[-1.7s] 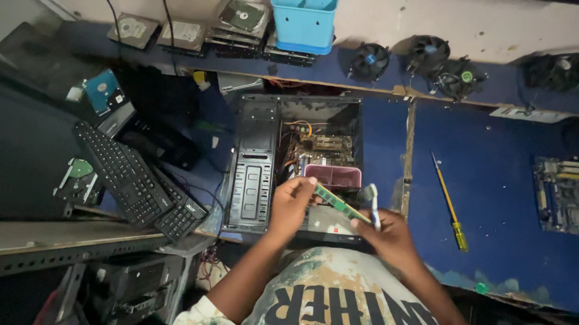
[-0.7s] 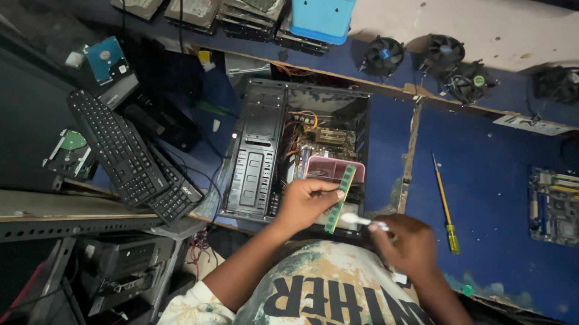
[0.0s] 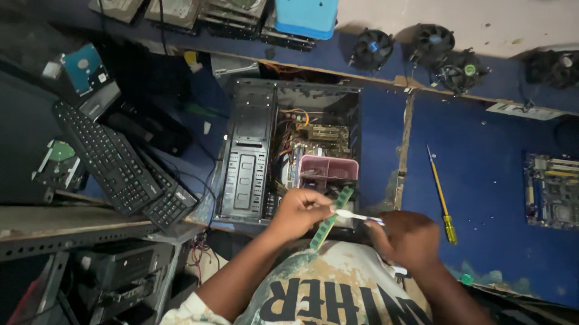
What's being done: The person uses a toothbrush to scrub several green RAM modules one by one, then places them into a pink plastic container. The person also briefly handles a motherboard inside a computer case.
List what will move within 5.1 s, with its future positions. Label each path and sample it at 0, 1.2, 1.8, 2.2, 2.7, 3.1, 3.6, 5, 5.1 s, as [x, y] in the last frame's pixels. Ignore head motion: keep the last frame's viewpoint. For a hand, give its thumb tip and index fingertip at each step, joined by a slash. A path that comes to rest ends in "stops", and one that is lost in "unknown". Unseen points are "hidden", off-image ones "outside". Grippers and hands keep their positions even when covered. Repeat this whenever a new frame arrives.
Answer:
white and blue toothbrush: [371, 218] [374, 212] [400, 215] [380, 202] [404, 201] [390, 207] [380, 207] [389, 191] [393, 188]
green RAM module: [331, 218] [333, 208] [339, 214] [350, 238] [302, 193] [311, 190] hidden hidden hidden
green RAM module: hidden hidden hidden hidden hidden hidden hidden [319, 182] [325, 201]
left hand: [334, 211]/[335, 208] [333, 203]/[334, 200] [328, 225]/[334, 219] [333, 245]/[346, 238] [295, 202]/[295, 194] [308, 197]/[306, 190] [302, 181]/[305, 169] [281, 182]/[287, 177] [289, 190]/[297, 186]
right hand: [371, 217]/[378, 213] [366, 216]/[376, 216] [401, 218]/[395, 223] [378, 206]/[387, 204] [408, 206]/[399, 214] [393, 211]/[385, 224] [385, 211]/[376, 221] [379, 198]/[373, 196] [373, 196]/[371, 190]

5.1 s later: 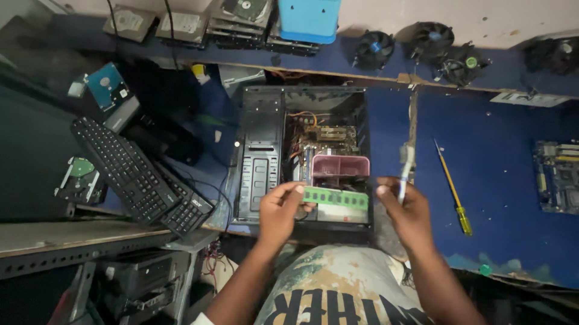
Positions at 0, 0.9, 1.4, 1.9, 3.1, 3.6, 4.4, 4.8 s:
white and blue toothbrush: [403, 182] [371, 220] [354, 220] [368, 217] [381, 208] [374, 201] [384, 187] [384, 187]
green RAM module: [336, 198] [328, 192] [330, 196] [338, 202] [347, 210] [334, 188] stops
left hand: [300, 189]/[307, 185] [322, 192]/[327, 185] [324, 195]/[330, 189] [329, 202]/[334, 196] [334, 205]/[345, 196] [310, 180]/[343, 164] [323, 182]/[345, 173] [309, 173]/[346, 175]
right hand: [383, 191]/[380, 186] [370, 216]/[365, 219] [351, 220]/[362, 224] [354, 221]/[370, 224] [356, 219]/[353, 218] [375, 204]/[366, 203] [377, 195]/[387, 201] [381, 192]/[392, 198]

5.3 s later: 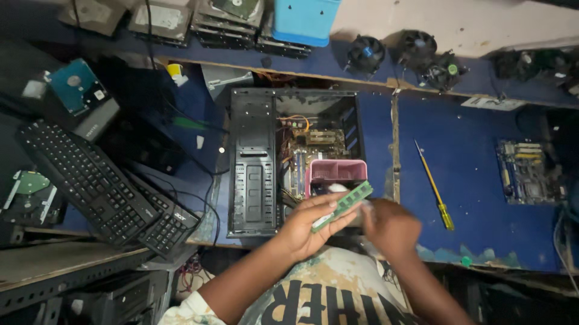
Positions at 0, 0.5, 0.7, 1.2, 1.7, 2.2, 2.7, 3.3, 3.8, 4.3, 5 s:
white and blue toothbrush: [362, 201] [398, 182] [351, 222] [410, 198] [399, 206] [391, 208] [391, 209] [389, 212] [387, 210] [395, 193] [386, 190]
green RAM module: [342, 206] [329, 198] [331, 202] [311, 190] hidden hidden hidden hidden hidden hidden hidden
dark green RAM module with white stickers: hidden hidden hidden hidden hidden hidden hidden hidden [316, 161] [349, 199] [342, 204]
left hand: [331, 206]/[347, 194] [320, 197]/[336, 186] [321, 199]/[337, 190] [303, 195]/[310, 182] [327, 196]/[327, 185] [324, 190]/[332, 177] [327, 182]/[326, 181] [323, 178]/[327, 176] [310, 162]/[307, 157] [322, 191]/[320, 187] [303, 186]/[371, 183]
right hand: [365, 201]/[371, 200] [389, 186]/[397, 191] [359, 214]/[370, 219] [412, 202]/[409, 212] [400, 209]/[393, 220] [393, 211]/[387, 220] [394, 213]/[388, 222] [392, 215]/[386, 226] [390, 213]/[383, 226] [382, 205]/[373, 203] [370, 193]/[367, 200]

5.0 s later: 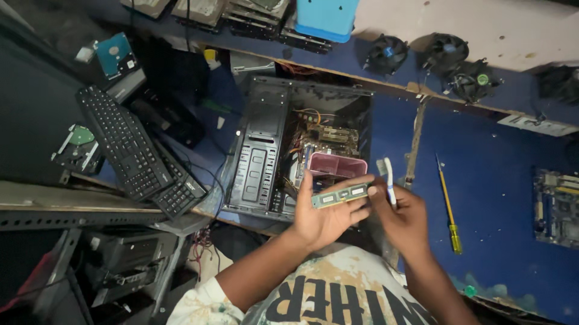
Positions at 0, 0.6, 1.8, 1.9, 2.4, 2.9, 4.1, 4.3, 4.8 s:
white and blue toothbrush: [391, 190] [367, 206] [354, 213] [354, 214] [350, 219] [361, 212] [383, 204] [387, 210] [380, 209]
dark green RAM module with white stickers: [341, 195] [333, 190] [339, 192] [340, 194] [332, 187] [333, 189] [329, 194] [331, 198] [333, 202]
left hand: [303, 168]/[371, 176] [291, 183]/[352, 159] [293, 177]/[360, 168] [293, 175]/[363, 171] [284, 174]/[354, 161] [281, 175]/[356, 165] [282, 178]/[349, 170] [283, 190]/[353, 171] [286, 194]/[353, 172]
right hand: [373, 190]/[370, 198] [366, 207]/[368, 208] [353, 215]/[362, 220] [352, 215]/[363, 222] [347, 220]/[356, 220] [357, 211]/[369, 210] [380, 203]/[389, 206] [383, 208]/[386, 210] [377, 209]/[375, 208]

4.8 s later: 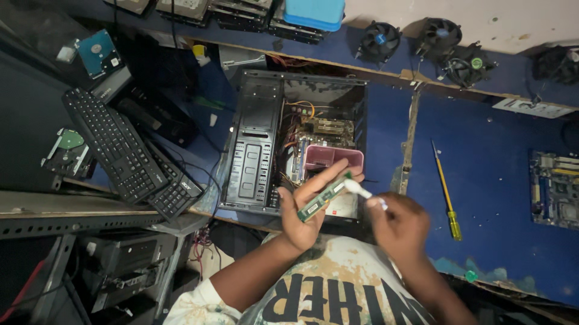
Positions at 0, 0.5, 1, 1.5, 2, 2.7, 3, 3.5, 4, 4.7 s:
white and blue toothbrush: [375, 200] [385, 192] [363, 206] [360, 210] [370, 199] [370, 191] [365, 197] [397, 210] [346, 255] [389, 193]
dark green RAM module with white stickers: [326, 196] [331, 200] [334, 197] [335, 197] [326, 184] [324, 185] [324, 186] [330, 196] [338, 204] [345, 192]
left hand: [276, 190]/[345, 163] [295, 203]/[341, 158] [301, 194]/[346, 157] [296, 194]/[350, 161] [280, 173]/[347, 157] [277, 176]/[343, 158] [276, 178]/[344, 159] [267, 178]/[360, 170] [299, 195]/[368, 179] [306, 203]/[365, 162]
right hand: [372, 200]/[370, 198] [381, 191]/[390, 191] [358, 206]/[367, 205] [355, 210]/[368, 206] [367, 198]/[369, 203] [367, 190]/[370, 193] [361, 195]/[364, 196] [374, 216]/[389, 204] [345, 222]/[346, 212] [358, 198]/[358, 195]

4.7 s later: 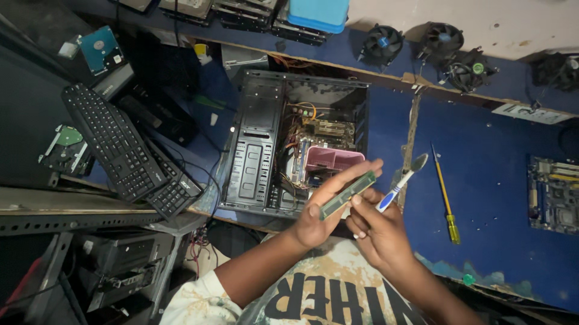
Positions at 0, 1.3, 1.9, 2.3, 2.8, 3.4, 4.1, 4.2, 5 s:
white and blue toothbrush: [391, 196] [340, 209] [339, 206] [386, 201] [352, 219] [354, 194] [383, 188] [393, 189] [363, 179]
dark green RAM module with white stickers: [347, 194] [316, 185] [306, 182] [312, 190] [328, 200] [336, 185] hidden hidden hidden
green RAM module: hidden hidden hidden hidden hidden hidden [334, 162] [342, 170] [303, 169]
left hand: [310, 204]/[368, 165] [262, 177]/[326, 153] [258, 169]/[318, 153] [298, 172]/[317, 163] [313, 164]/[348, 174] [324, 166]/[329, 159] [304, 160]/[308, 154] [311, 167]/[317, 162] [253, 151]/[324, 136]
right hand: [360, 200]/[360, 197] [337, 206]/[346, 211] [335, 207]/[347, 210] [364, 200]/[372, 187] [342, 212]/[342, 200] [342, 194]/[341, 182] [366, 184]/[364, 177] [371, 177]/[368, 179] [363, 180]/[365, 190]

